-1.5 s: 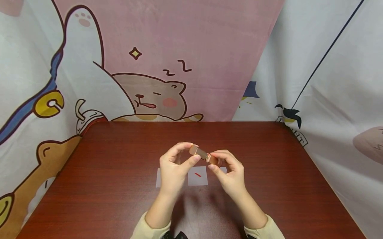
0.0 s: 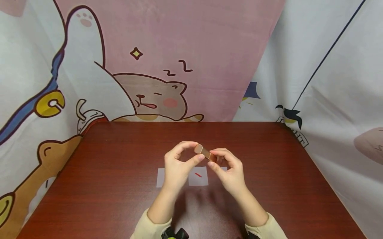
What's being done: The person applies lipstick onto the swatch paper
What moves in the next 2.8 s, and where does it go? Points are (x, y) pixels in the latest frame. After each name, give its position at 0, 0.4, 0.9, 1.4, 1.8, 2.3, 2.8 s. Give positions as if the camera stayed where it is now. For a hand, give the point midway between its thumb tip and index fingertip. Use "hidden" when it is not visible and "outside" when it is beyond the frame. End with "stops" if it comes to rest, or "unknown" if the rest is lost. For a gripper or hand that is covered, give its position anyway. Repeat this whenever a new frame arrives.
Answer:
rose gold lipstick tube: (205, 153) (205, 143) (204, 141) (201, 146) (198, 150) (198, 153) hidden
left hand: (205, 150) (206, 141) (207, 137) (205, 142) (203, 146) (202, 150) unknown
right hand: (213, 158) (213, 151) (208, 147) (204, 149) (202, 154) (201, 157) unknown

